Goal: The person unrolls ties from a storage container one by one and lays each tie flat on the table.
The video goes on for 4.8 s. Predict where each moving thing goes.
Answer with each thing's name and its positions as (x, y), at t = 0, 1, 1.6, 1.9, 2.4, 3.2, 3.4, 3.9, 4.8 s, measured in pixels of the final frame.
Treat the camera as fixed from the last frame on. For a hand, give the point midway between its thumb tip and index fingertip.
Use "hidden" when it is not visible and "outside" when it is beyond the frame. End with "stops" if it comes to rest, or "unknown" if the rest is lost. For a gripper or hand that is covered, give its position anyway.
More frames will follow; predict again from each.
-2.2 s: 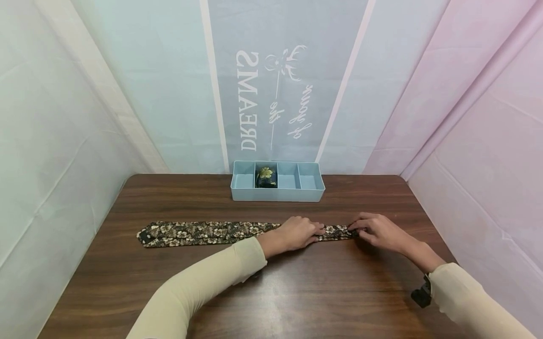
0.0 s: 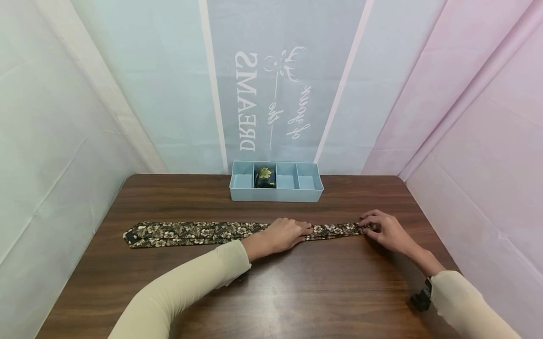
brown floral tie: (246, 231) (270, 234) (252, 233) stops
left hand: (314, 237) (284, 217) (247, 215) (222, 214) (184, 215) (148, 228) (145, 229) (145, 233) (154, 234)

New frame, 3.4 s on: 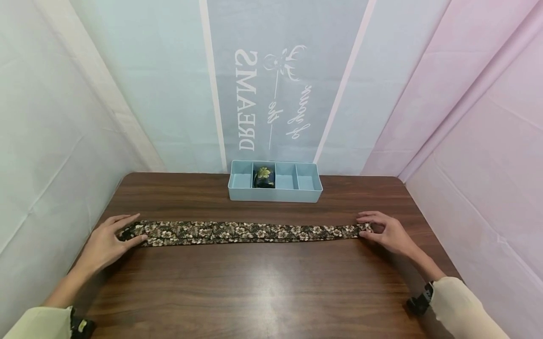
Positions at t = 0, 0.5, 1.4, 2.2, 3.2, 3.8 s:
brown floral tie: (249, 232) (249, 232) (252, 233) (253, 232) (263, 209) (260, 210)
left hand: (142, 228) (142, 232) (151, 233) (147, 228) (155, 203) (155, 204)
right hand: (365, 230) (364, 230) (365, 231) (368, 230) (382, 203) (383, 203)

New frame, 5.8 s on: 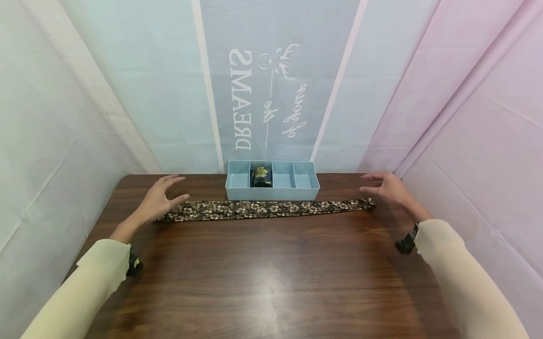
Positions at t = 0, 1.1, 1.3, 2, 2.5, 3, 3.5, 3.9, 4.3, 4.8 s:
left hand: (187, 188) (238, 173) (244, 173) (256, 175) (257, 176) unknown
right hand: (367, 184) (328, 170) (322, 168) (292, 168) (276, 169) (265, 174) (260, 177) stops

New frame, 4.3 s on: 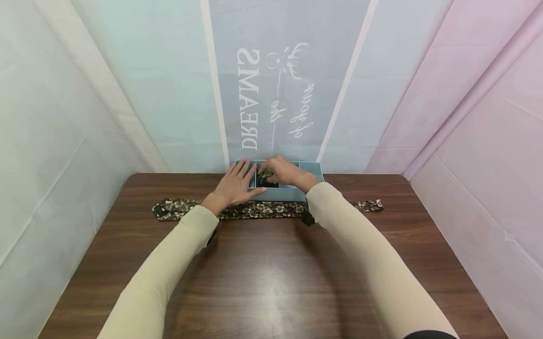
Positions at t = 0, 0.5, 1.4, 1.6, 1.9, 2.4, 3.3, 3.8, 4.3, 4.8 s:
navy tie with green flowers: (267, 177) (267, 177) (272, 170) (274, 171) (278, 176) (280, 192) (283, 221) (283, 234) stops
right hand: (265, 178) (266, 176) (271, 164) (274, 164) (278, 170) (281, 187) (282, 217) (283, 229) (283, 235) (283, 236)

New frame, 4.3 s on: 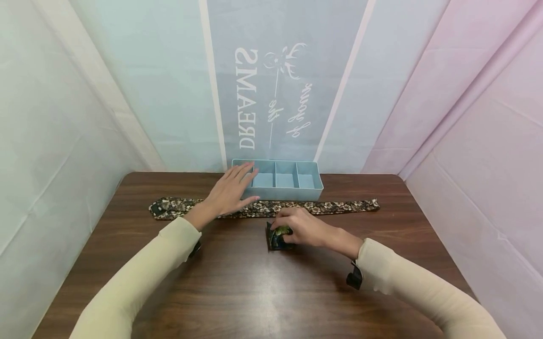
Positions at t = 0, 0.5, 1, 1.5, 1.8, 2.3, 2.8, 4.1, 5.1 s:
left hand: (261, 184) (261, 211) (272, 228) (278, 236) (277, 236) (273, 237) (273, 240) (273, 244) (263, 242)
right hand: (281, 234) (280, 235) (280, 236) (280, 237) (281, 235) (284, 234) (283, 238) (298, 233) (311, 231)

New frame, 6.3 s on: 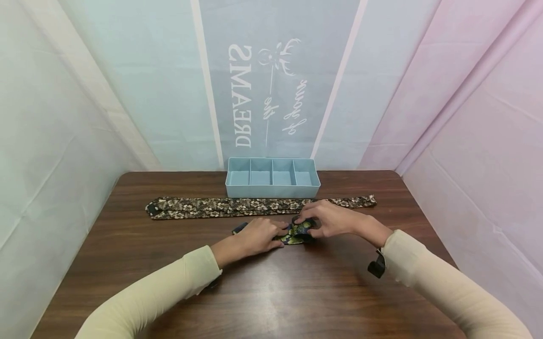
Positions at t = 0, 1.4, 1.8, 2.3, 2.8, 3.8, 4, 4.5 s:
navy tie with green flowers: (293, 234) (285, 233) (281, 233) (275, 230) (274, 230) (290, 230) stops
left hand: (291, 240) (278, 239) (273, 237) (259, 236) (264, 236) (293, 235) stops

